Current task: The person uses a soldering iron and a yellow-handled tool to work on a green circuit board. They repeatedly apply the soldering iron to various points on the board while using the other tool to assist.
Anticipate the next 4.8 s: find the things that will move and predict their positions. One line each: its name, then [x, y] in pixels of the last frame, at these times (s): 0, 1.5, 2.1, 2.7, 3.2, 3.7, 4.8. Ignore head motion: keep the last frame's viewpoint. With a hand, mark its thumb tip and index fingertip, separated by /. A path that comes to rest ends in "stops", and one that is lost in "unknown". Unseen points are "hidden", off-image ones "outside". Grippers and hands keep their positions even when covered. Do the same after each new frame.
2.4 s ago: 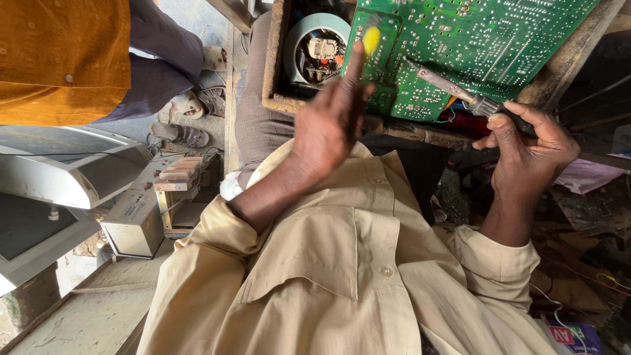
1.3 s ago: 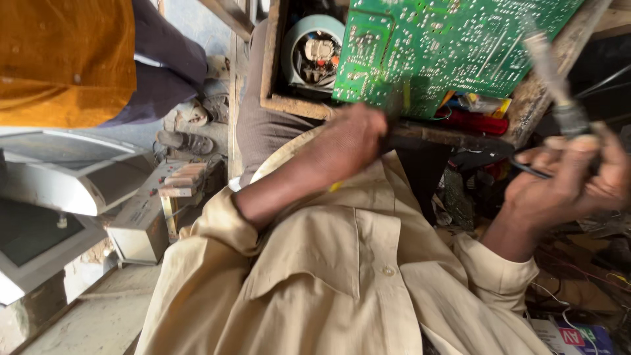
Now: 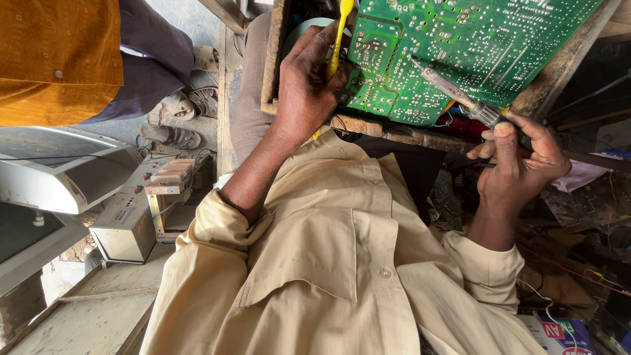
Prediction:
soldering iron: [479, 110] [490, 99] [486, 94] [482, 98] [479, 103] [477, 104] [551, 114]
yellow toothbrush: [335, 57] [340, 55] [338, 54] [339, 54] [343, 58] [377, 59] [414, 64]
left hand: [348, 68]/[345, 21] [340, 77]/[355, 24] [343, 71]/[353, 22] [343, 70]/[353, 24] [346, 72]/[345, 20] [375, 109]/[363, 53] [375, 113]/[406, 61]
right hand: [504, 124]/[506, 121] [511, 104]/[514, 102] [509, 100]/[510, 97] [503, 105]/[506, 101] [503, 111]/[508, 105] [500, 113]/[505, 108] [572, 141]/[579, 131]

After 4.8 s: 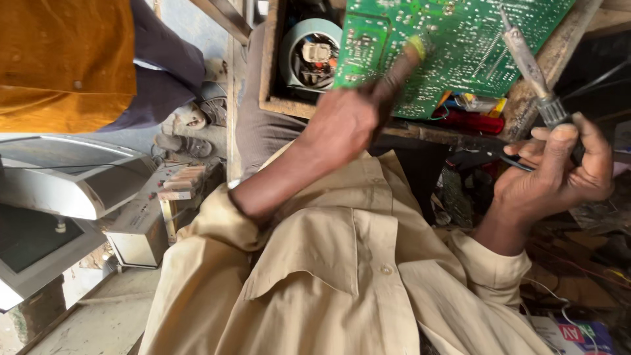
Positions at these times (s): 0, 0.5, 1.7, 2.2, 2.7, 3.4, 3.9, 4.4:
soldering iron: [547, 102] [507, 111] [599, 154] [622, 198] outside [550, 144] [540, 142] [538, 134]
yellow toothbrush: [406, 57] [323, 65] [479, 22] hidden hidden [304, 54] [306, 47] [293, 53]
green circuit board: [444, 42] [444, 42] [437, 50] [467, 46] [530, 39] [419, 61] [422, 67] [415, 51]
left hand: [371, 107]/[398, 55] [337, 55]/[324, 11] [495, 7]/[500, 8] unknown
right hand: [569, 127]/[576, 118] [534, 129]/[537, 125] [614, 180]/[610, 174] [628, 224]/[620, 221] outside [580, 167]/[581, 164] [566, 162]/[569, 160] [565, 155]/[568, 155]

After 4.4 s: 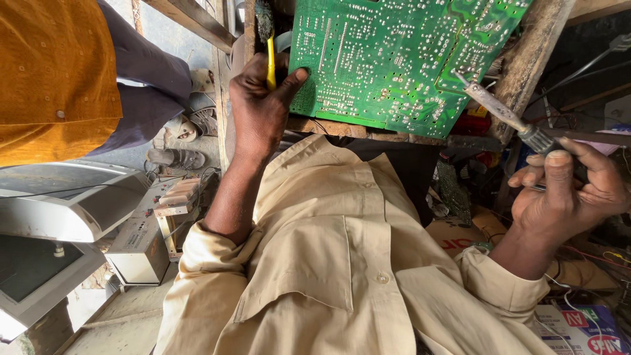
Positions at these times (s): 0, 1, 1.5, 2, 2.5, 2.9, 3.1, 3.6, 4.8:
soldering iron: [527, 131] [512, 121] [504, 113] [517, 103] [491, 111] [465, 126] [474, 121] [533, 86] [499, 112]
yellow toothbrush: [271, 67] [273, 55] [281, 48] [284, 54] stops
left hand: [304, 73]/[296, 75] [305, 54]/[278, 23] [308, 60]/[292, 25] [309, 72]/[294, 27] [310, 73]/[295, 28] [312, 74]/[296, 31] [312, 74]/[295, 31] [310, 72]/[294, 29] [307, 76]/[290, 33]
right hand: [557, 151]/[559, 151] [539, 134]/[543, 135] [531, 125]/[534, 124] [547, 116]/[561, 105] [511, 144]/[524, 122] [478, 165]/[478, 140] [487, 154]/[493, 132] [576, 101]/[579, 83] [519, 123]/[522, 120]

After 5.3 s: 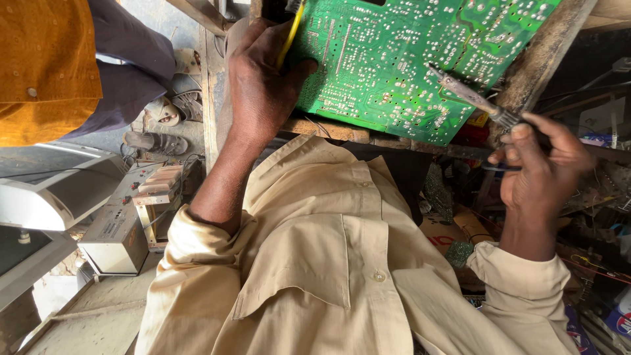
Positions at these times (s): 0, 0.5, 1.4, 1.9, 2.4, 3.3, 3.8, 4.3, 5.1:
soldering iron: [501, 115] [506, 122] [490, 109] [502, 115] [506, 118] [462, 137] [487, 130] [499, 123] [509, 118]
left hand: [311, 66]/[297, 19] [313, 68]/[299, 21] [309, 67]/[294, 19] [310, 67]/[295, 21] [312, 67]/[297, 21] [318, 70]/[302, 32] stops
right hand: [518, 125]/[521, 120] [527, 134]/[535, 126] [512, 117]/[511, 113] [524, 125]/[529, 122] [530, 132]/[539, 129] [478, 164]/[469, 156] [493, 152]/[510, 144] [523, 133]/[533, 127] [533, 126]/[542, 119]

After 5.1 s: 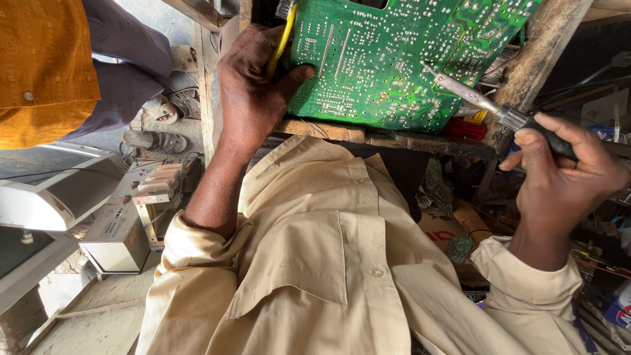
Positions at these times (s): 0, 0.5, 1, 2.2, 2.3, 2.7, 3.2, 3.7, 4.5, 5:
soldering iron: [505, 115] [497, 100] [492, 94] [499, 99] [496, 94] [489, 92] [520, 98] [502, 104] [497, 105] [492, 107]
yellow toothbrush: [279, 51] [278, 49] [278, 47] [279, 47] [279, 47] [278, 45] [281, 46] [279, 48] [312, 66] [355, 84]
left hand: [312, 70]/[295, 28] [306, 69]/[290, 26] [306, 67]/[291, 23] [304, 67]/[292, 14] [303, 67]/[292, 14] [301, 66]/[290, 15] [305, 66]/[289, 14] [310, 64]/[288, 13] [307, 89]/[305, 49] [348, 109]/[354, 64]
right hand: [529, 124]/[538, 117] [519, 107]/[520, 104] [515, 98]/[515, 91] [522, 108]/[524, 100] [519, 103]/[521, 94] [512, 99]/[512, 90] [543, 109]/[543, 106] [527, 115]/[528, 111] [516, 114]/[522, 110] [514, 115]/[514, 113]

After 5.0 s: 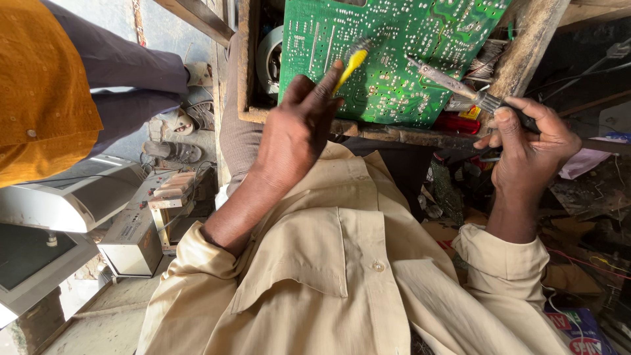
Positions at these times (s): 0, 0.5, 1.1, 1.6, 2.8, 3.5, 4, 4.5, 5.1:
soldering iron: [482, 100] [482, 102] [565, 109] [500, 109] [479, 101] [524, 100] [488, 99] stops
yellow toothbrush: [341, 78] [384, 72] [396, 69] [349, 53] [391, 75] [395, 124] [280, 54] stops
left hand: [337, 102]/[338, 59] [362, 110]/[388, 62] [369, 116]/[388, 95] [356, 83]/[356, 45] [362, 114]/[389, 63] [358, 126]/[369, 133] [310, 65]/[272, 13] [301, 59]/[285, 13] [303, 62]/[286, 14]
right hand: [503, 107]/[504, 105] [499, 110]/[504, 104] [583, 132]/[573, 127] [526, 125]/[523, 122] [499, 110]/[502, 108] [549, 123]/[541, 121] [513, 110]/[514, 110] stops

